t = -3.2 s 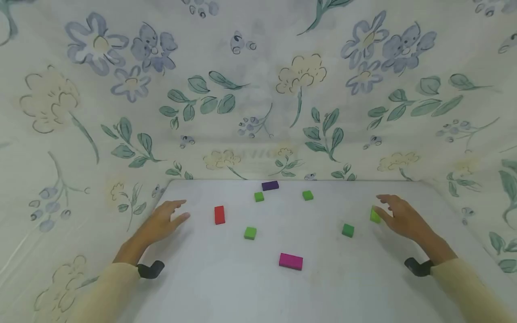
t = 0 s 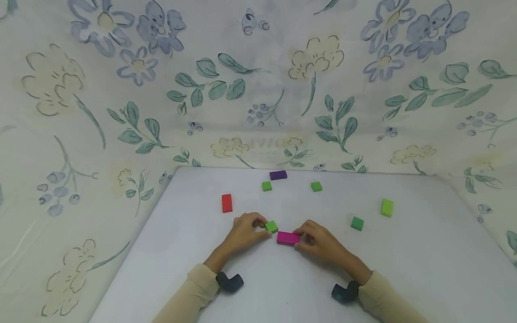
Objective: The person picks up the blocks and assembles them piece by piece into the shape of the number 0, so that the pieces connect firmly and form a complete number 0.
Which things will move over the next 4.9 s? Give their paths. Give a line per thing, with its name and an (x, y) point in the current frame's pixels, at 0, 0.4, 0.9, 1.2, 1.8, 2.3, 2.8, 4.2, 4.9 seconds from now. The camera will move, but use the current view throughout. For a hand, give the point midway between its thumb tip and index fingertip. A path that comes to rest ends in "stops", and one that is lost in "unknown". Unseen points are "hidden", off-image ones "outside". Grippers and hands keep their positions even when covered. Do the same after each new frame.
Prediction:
right hand: (281, 238) (281, 238) (280, 238) (281, 238) (281, 237) (281, 238) (281, 238) (346, 223) (342, 221)

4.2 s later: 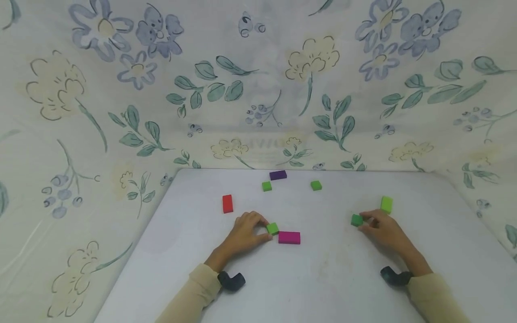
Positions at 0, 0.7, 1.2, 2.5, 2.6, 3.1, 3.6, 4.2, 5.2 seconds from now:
small dark green square block: (357, 220) (353, 218) (343, 218) (308, 225) stops
right hand: (345, 220) (342, 219) (333, 219) (297, 226) (296, 227) (295, 230) (295, 230) (293, 230) (295, 226)

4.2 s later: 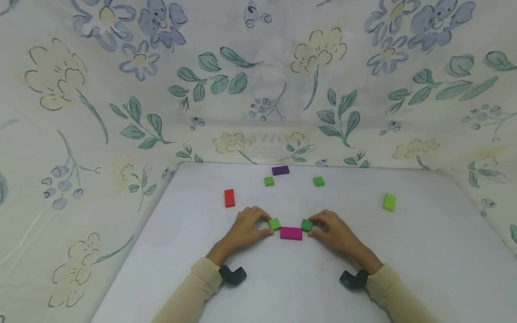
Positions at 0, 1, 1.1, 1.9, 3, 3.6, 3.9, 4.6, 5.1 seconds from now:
lime green rectangular block: (389, 202) (389, 202) (389, 202) (389, 202) (390, 202) (389, 201) (382, 199) (351, 196) (333, 198)
right hand: (295, 226) (297, 223) (303, 216) (374, 196) (376, 202) (377, 201) (369, 199) (339, 197) (321, 198)

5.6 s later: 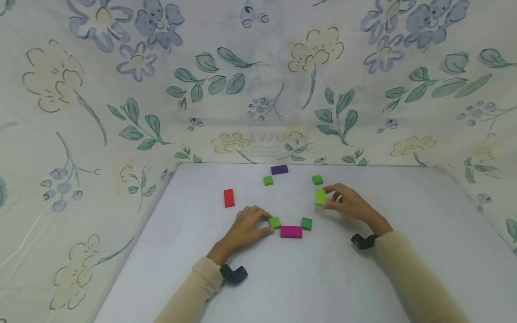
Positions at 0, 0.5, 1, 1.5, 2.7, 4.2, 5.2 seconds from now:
lime green rectangular block: (321, 196) (311, 202) (307, 207) stops
left hand: (259, 223) (259, 223) (259, 223) (259, 223) (259, 223) (220, 195) (215, 197)
right hand: (309, 198) (299, 202) stops

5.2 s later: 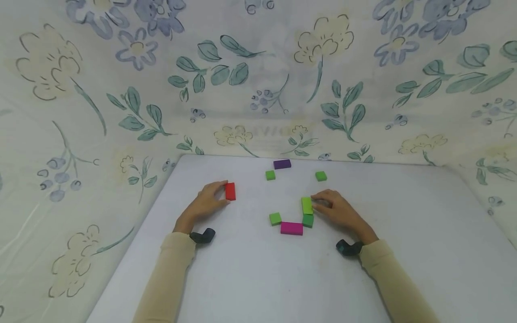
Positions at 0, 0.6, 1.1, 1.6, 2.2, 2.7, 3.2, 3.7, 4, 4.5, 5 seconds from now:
red rectangular block: (230, 191) (232, 188) (257, 196) (266, 198) (272, 198) (272, 201) stops
left hand: (216, 190) (220, 188) (243, 197) (252, 199) (257, 198) stops

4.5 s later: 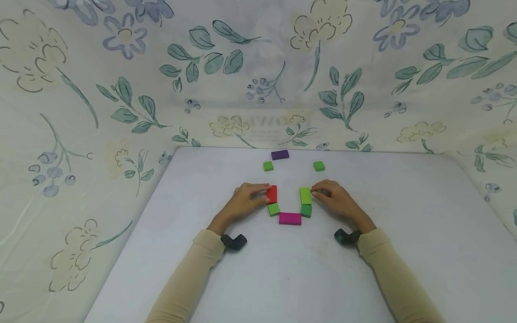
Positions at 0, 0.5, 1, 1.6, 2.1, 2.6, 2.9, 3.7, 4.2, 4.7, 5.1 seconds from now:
small light green square block: (268, 166) (268, 166) (268, 166) (268, 166) (268, 166) (268, 166) (268, 166) (269, 166) (271, 171) (272, 177) (274, 179)
left hand: (257, 193) (257, 193) (257, 193) (252, 188) (243, 176) (245, 168) (248, 165) (254, 166) (256, 171) (257, 176) (258, 178)

